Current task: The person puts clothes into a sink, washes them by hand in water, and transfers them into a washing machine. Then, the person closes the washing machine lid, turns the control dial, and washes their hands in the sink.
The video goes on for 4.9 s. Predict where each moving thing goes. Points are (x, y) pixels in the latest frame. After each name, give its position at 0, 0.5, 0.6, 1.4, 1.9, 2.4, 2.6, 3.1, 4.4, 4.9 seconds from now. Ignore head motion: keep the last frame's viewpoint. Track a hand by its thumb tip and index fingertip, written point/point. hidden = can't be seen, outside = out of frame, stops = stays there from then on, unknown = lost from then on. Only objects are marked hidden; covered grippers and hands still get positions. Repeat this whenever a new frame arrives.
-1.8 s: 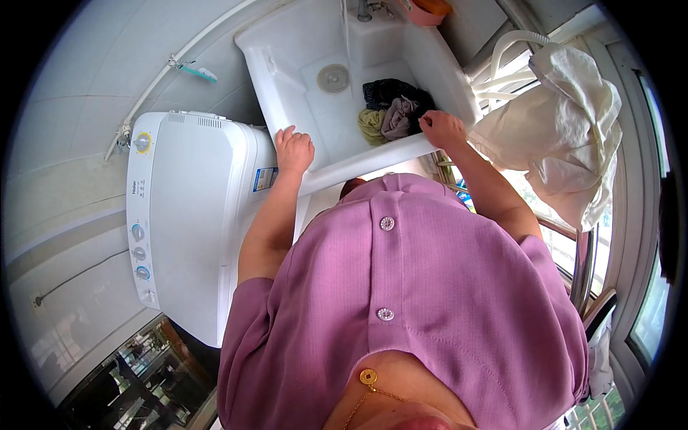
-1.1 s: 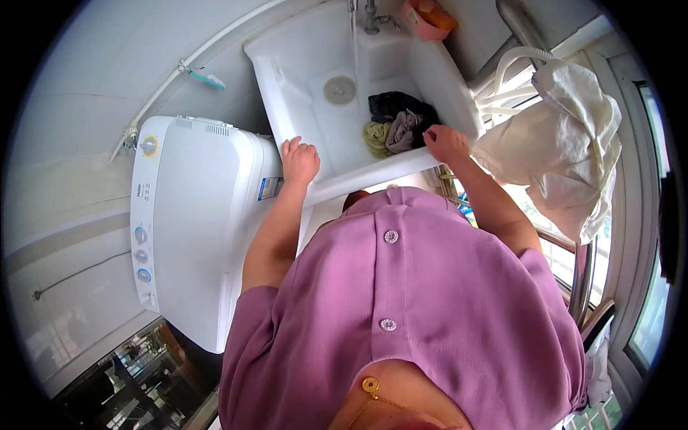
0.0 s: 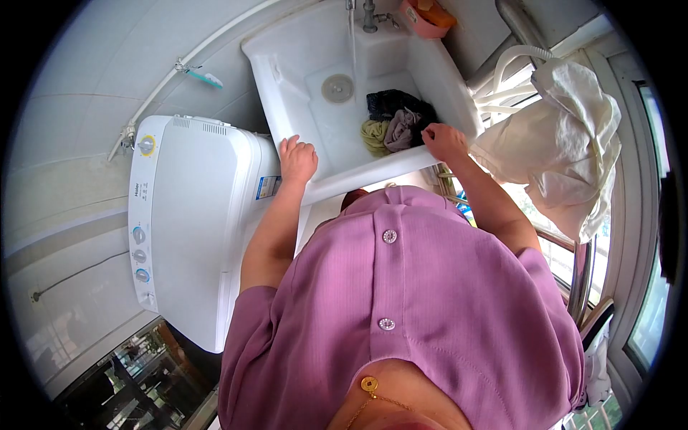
white washing machine lid: (193, 176) (193, 176) (193, 176) (193, 176) (193, 176) (193, 176) (193, 176) (189, 175) (117, 174) (117, 174)
translucent inner spin tub lid: hidden hidden hidden hidden hidden hidden hidden hidden (204, 179) (164, 163)
left hand: (312, 153)/(310, 152) (312, 153)/(310, 153) (312, 153)/(310, 153) (312, 153)/(310, 153) (313, 153)/(311, 150) (247, 200)/(231, 184) (239, 222)/(213, 200) (219, 233)/(196, 200) (231, 189)/(225, 192) (157, 184)/(151, 184)

